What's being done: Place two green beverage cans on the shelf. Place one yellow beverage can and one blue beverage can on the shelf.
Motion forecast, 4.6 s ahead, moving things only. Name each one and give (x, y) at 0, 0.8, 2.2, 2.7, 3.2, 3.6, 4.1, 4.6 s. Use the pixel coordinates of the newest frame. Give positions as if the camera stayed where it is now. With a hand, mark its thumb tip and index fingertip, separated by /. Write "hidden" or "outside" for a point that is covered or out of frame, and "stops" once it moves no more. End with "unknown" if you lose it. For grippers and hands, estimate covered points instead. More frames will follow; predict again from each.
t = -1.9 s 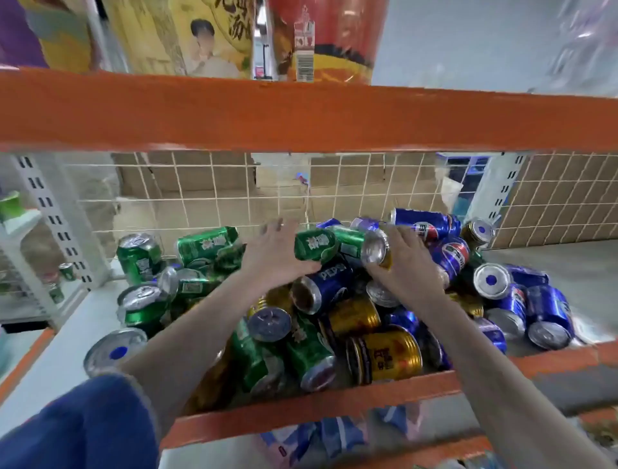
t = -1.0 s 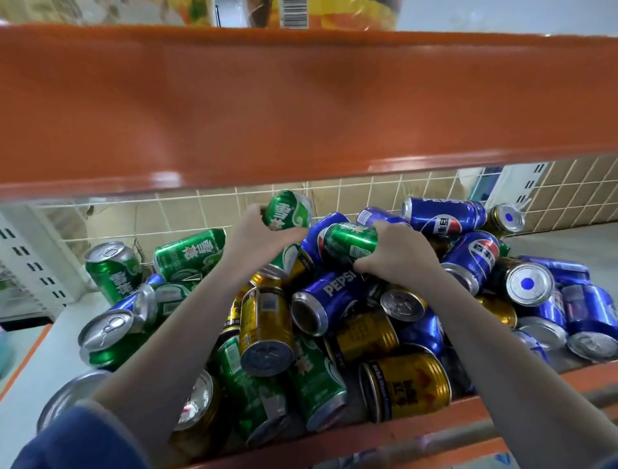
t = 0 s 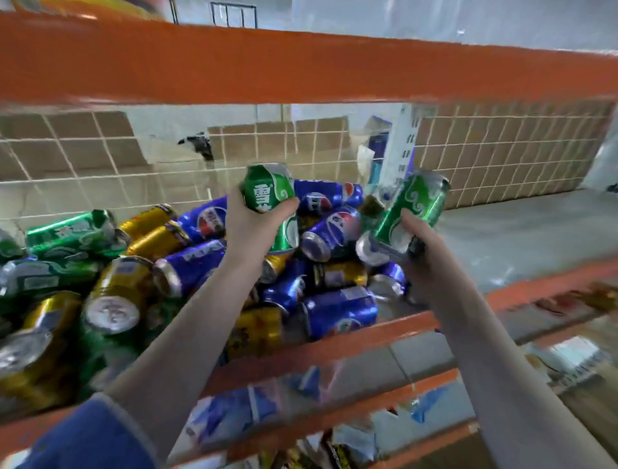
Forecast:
green beverage can: (272, 206) (486, 206) (439, 192) stops
green beverage can: (409, 214) (576, 233) (469, 196) (477, 198) (454, 197) (458, 193) stops
left hand: (299, 200)/(267, 185) (506, 211)/(477, 187) (453, 198)/(424, 184) (456, 229)/(426, 213) (464, 228)/(438, 233) (463, 238)/(445, 232) (454, 228)/(433, 212) (349, 238)/(322, 214)
right hand: (395, 207)/(386, 207) (554, 237)/(581, 225) (467, 200)/(477, 188) (487, 194)/(470, 177) (456, 184)/(463, 172) (472, 176)/(472, 168) (473, 223)/(468, 209) (412, 226)/(414, 210)

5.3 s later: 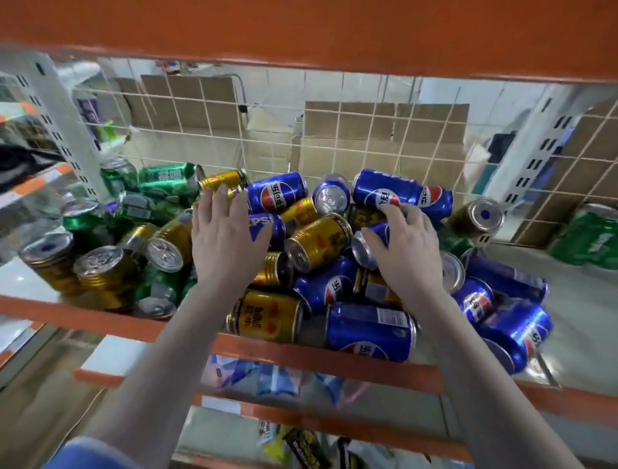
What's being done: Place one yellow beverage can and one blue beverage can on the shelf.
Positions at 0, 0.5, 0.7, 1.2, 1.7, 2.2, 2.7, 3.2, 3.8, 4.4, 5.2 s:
yellow beverage can: (174, 243) (174, 243) (174, 243) (174, 243) (177, 246) (184, 220) (190, 197) (392, 223) outside outside outside
blue Pepsi can: (265, 230) (265, 230) (265, 230) (265, 230) (239, 235) (249, 203) (305, 212) (604, 276) outside outside outside
left hand: (266, 219)/(240, 185) (159, 193)/(142, 163) (131, 191)/(117, 162) (162, 221)/(168, 191) (167, 251)/(202, 214) (188, 249)/(197, 200) (214, 204)/(196, 165) (423, 225)/(389, 178) outside outside outside
right hand: (366, 227)/(384, 203) (251, 211)/(281, 203) (212, 215)/(246, 202) (229, 262)/(238, 211) (224, 254)/(232, 210) (225, 210)/(260, 183) (295, 181)/(336, 175) (600, 250)/outside outside outside outside

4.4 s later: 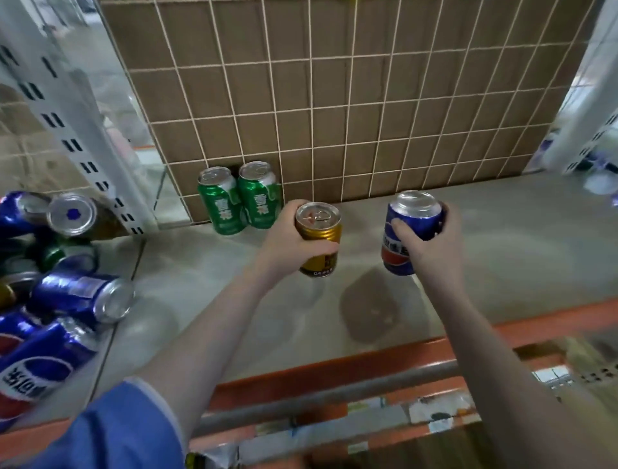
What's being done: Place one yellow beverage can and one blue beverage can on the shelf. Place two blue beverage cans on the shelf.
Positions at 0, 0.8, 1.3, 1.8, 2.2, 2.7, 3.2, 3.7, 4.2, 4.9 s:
yellow beverage can: (318, 239) (344, 190) (344, 191) (343, 191) (343, 191) (343, 191) (343, 191) (338, 192) (322, 196) (321, 195)
blue Pepsi can: (409, 232) (417, 189) (410, 187) (405, 185) (387, 183) (378, 183) (379, 185) (379, 180) stops
left hand: (336, 245)/(317, 207) (351, 199)/(344, 167) (347, 199)/(340, 159) (338, 233)/(317, 216) (339, 232)/(321, 220) (338, 234)/(323, 220) (326, 240)/(309, 224) (305, 249)/(289, 235) (297, 253)/(280, 242) (158, 318)/(129, 300)
right hand: (392, 223)/(425, 199) (406, 181)/(429, 162) (401, 182)/(422, 159) (396, 205)/(406, 170) (392, 188)/(384, 162) (369, 172)/(358, 154) (356, 174)/(348, 151) (322, 184)/(326, 165) (310, 189)/(311, 162) (260, 280)/(267, 251)

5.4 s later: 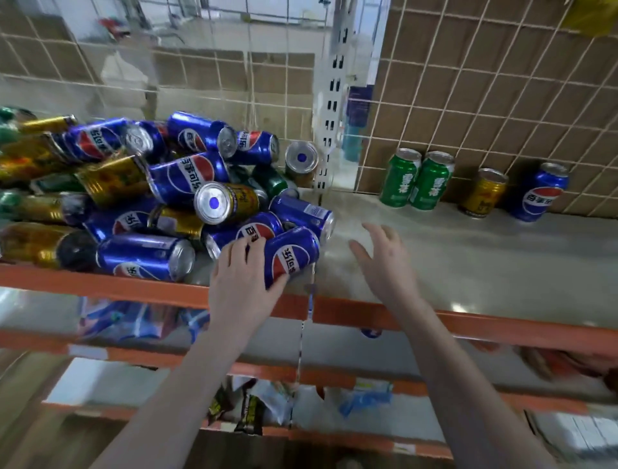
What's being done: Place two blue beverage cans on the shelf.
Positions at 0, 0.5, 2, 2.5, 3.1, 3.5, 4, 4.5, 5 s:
blue Pepsi can: (289, 255) (292, 255) (314, 228) (339, 238) (419, 226) (484, 226) (478, 211) (471, 215) (472, 209)
blue Pepsi can: (302, 216) (303, 213) (385, 234) (426, 257) (523, 249) (591, 240) (561, 216) (553, 214) (567, 216)
left hand: (284, 274)/(257, 240) (288, 282)/(266, 239) (330, 247)/(305, 210) (354, 253)/(333, 218) (446, 242)/(418, 206) (508, 240)/(491, 205) (507, 222)/(479, 190) (494, 239)/(474, 199) (486, 233)/(473, 193)
right hand: (352, 240)/(364, 222) (311, 221)/(326, 203) (369, 224)/(399, 197) (412, 240)/(445, 220) (511, 232)/(544, 213) (578, 227)/(610, 205) (549, 206)/(572, 185) (534, 222)/(566, 191) (561, 234)/(570, 197)

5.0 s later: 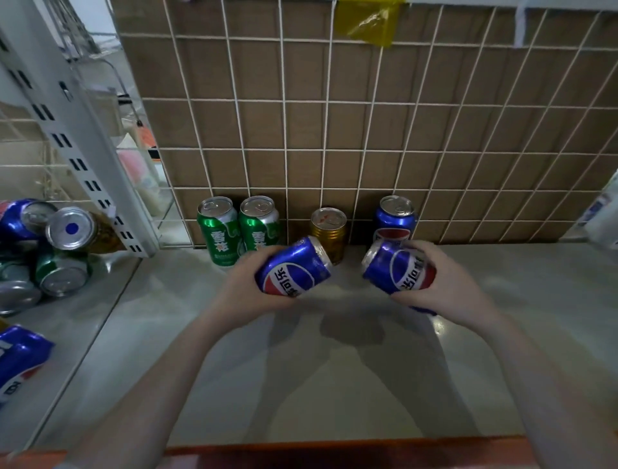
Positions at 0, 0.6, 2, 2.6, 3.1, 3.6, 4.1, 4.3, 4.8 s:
yellow beverage can: (328, 233) (328, 233) (340, 198) (465, 196) (445, 239) (454, 248) stops
blue Pepsi can: (294, 268) (297, 270) (278, 257) (344, 242) (347, 226) (342, 227) (334, 237) (331, 240) (317, 237)
blue Pepsi can: (398, 270) (388, 274) (384, 268) (384, 268) (384, 268) (384, 268) (383, 271) (380, 269) (346, 236)
left hand: (300, 304)/(288, 250) (308, 279)/(307, 221) (314, 274)/(305, 227) (336, 249)/(326, 207) (329, 236)/(321, 195) (328, 227)/(320, 199) (316, 228)/(316, 206) (304, 227)/(305, 206) (293, 236)/(293, 201)
right hand: (386, 297)/(398, 245) (379, 285)/(366, 233) (335, 200)/(334, 164) (452, 196)/(458, 160) (429, 239)/(430, 206) (421, 200)/(420, 183) (367, 265)/(359, 234) (365, 264)/(362, 239) (345, 227)/(327, 201)

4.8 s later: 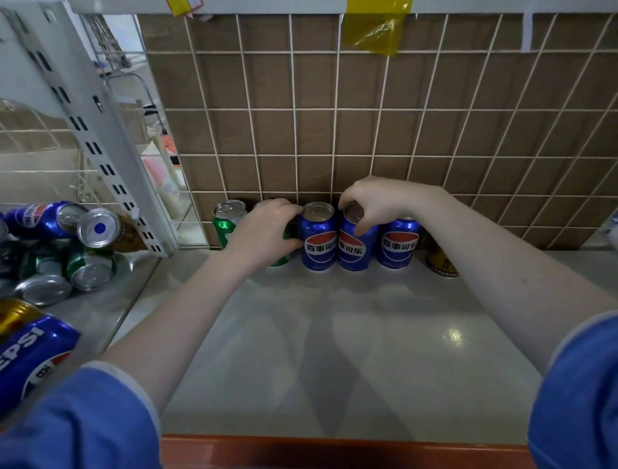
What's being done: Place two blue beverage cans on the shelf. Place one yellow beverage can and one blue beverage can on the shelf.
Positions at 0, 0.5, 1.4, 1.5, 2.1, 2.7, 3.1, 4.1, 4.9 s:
yellow beverage can: (442, 262) (442, 262) (442, 262) (442, 262) (442, 262) (463, 244) (449, 238) (435, 248) (435, 248)
blue Pepsi can: (318, 236) (322, 233) (355, 229) stops
left hand: (303, 238)/(304, 204) (321, 229)/(318, 201) (364, 220)/(366, 195) (366, 221)/(369, 195) (372, 217)/(371, 192) (362, 232)/(359, 201) (353, 240)/(350, 208) (185, 329)/(164, 290) outside
right hand: (354, 231)/(337, 205) (375, 214)/(360, 188) (393, 221)/(392, 203) (394, 218)/(393, 201) (396, 219)/(394, 197) (447, 236)/(451, 220) (438, 231)/(434, 214) (293, 331)/(307, 296) (25, 360)/(75, 324)

